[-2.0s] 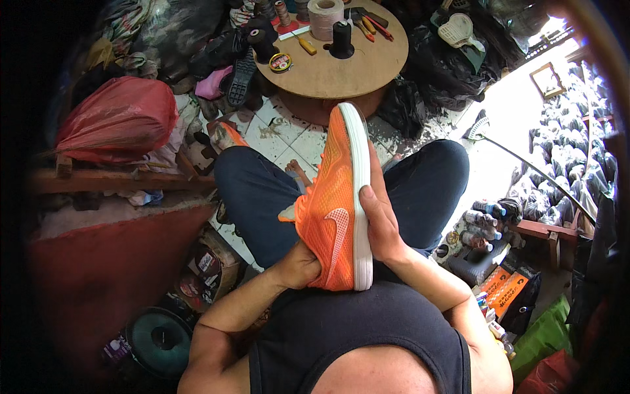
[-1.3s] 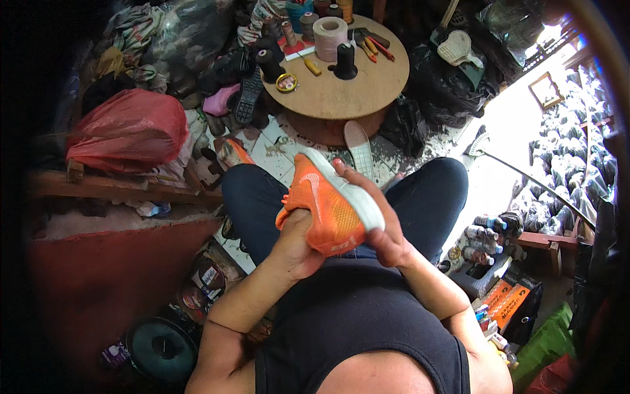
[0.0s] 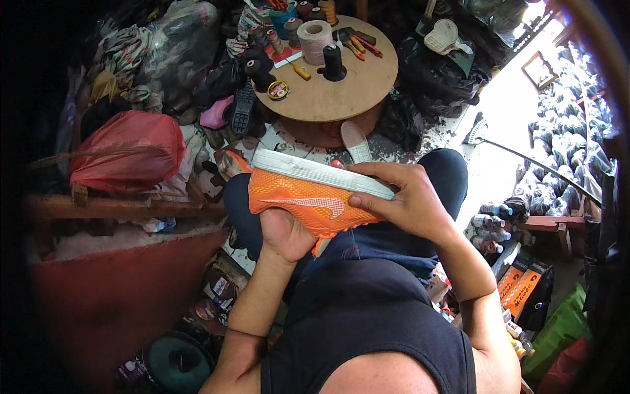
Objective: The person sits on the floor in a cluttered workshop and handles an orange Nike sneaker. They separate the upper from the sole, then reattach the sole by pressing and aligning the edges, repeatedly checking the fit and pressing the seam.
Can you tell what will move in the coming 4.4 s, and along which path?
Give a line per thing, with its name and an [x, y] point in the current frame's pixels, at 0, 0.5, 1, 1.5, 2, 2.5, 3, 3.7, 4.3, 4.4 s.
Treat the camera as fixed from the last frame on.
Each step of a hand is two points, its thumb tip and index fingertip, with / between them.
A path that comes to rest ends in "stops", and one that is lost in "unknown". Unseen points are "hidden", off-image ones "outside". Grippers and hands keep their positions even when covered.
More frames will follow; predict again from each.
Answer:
orange Nike sneaker with white sole: [317, 194] [314, 201] [308, 204] [304, 207] [314, 196] [324, 203] [320, 210] [333, 204] [346, 189] [345, 187]
left hand: [259, 176]/[311, 155] [264, 183]/[309, 162] [258, 188]/[306, 166] [289, 191]/[327, 173] [256, 185]/[296, 163] [269, 190]/[321, 173] [274, 193]/[336, 176] [278, 193]/[326, 174] [313, 209]/[325, 198] [320, 216]/[327, 206]
right hand: [357, 197]/[355, 163] [352, 193]/[361, 170] [353, 217]/[344, 161] [326, 216]/[319, 164] [372, 214]/[372, 149] [376, 205]/[376, 162] [370, 207]/[370, 162] [384, 190]/[389, 158] [389, 143]/[389, 135] [387, 143]/[387, 135]

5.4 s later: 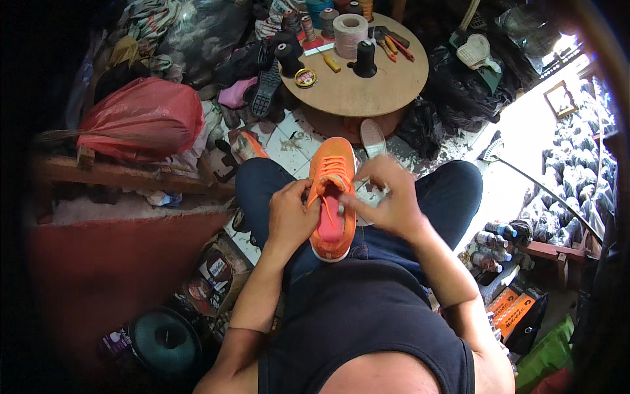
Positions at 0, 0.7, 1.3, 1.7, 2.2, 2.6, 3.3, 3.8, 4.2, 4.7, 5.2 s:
orange Nike sneaker with white sole: [333, 195] [346, 154] [356, 149] [358, 146] [356, 153] [357, 162] [350, 161] [344, 181] [353, 195] [357, 189] [363, 187]
left hand: [316, 196]/[313, 183] [345, 197]/[343, 180] [350, 199]/[352, 175] [349, 190]/[352, 173] [353, 190]/[347, 182] [348, 176]/[339, 166] [321, 156]/[333, 152] [315, 160]/[355, 155] [334, 178]/[364, 183] [326, 239]/[337, 212] [320, 197]/[355, 173]
right hand: [344, 198]/[352, 175] [365, 173]/[356, 165] [358, 189]/[358, 181] [362, 187]/[362, 174] [361, 195]/[361, 178] [359, 193]/[357, 184] [388, 170]/[361, 159] [432, 138]/[415, 118] [389, 163]/[351, 169] [398, 151]/[356, 149] [408, 156]/[365, 140]

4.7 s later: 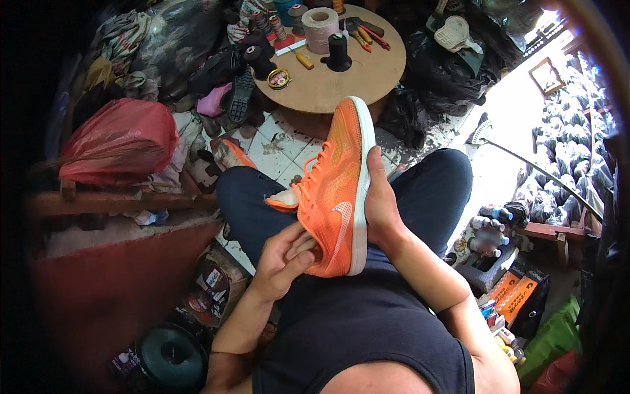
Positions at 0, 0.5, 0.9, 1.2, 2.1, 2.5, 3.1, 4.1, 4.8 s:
orange Nike sneaker with white sole: [335, 192] [340, 190] [333, 192] [331, 202] [333, 200] [348, 194] [334, 197] [326, 221] [304, 219]
left hand: [306, 248]/[317, 218] [295, 206]/[331, 175] [293, 229]/[325, 180] [288, 221]/[321, 187] [293, 258]/[327, 199] [325, 270]/[340, 238] [332, 188]/[342, 162] [342, 203]/[360, 178] [319, 183]/[357, 194]
right hand: [376, 148]/[332, 149] [385, 153]/[339, 139] [367, 164]/[338, 140] [362, 168]/[334, 147] [368, 188]/[354, 148] [407, 158]/[354, 142] [380, 186]/[366, 141] [359, 233]/[376, 179] [358, 224]/[363, 200]

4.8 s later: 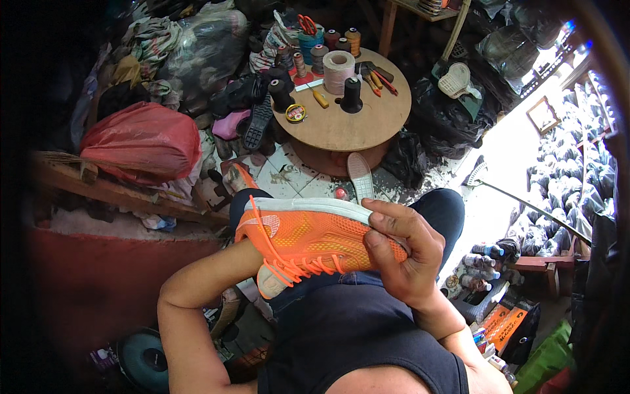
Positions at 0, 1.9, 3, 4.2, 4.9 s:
orange Nike sneaker with white sole: [315, 238] [342, 240] [332, 243] [331, 252] [335, 248]
left hand: [327, 211]/[361, 223] [353, 222]/[373, 205] [337, 228]/[355, 216] [335, 247]/[351, 233] [332, 236]/[350, 225]
right hand: [366, 239]/[371, 220] [426, 189]/[397, 141] [384, 176]/[363, 144] [358, 221]/[374, 156] [365, 228]/[380, 154]

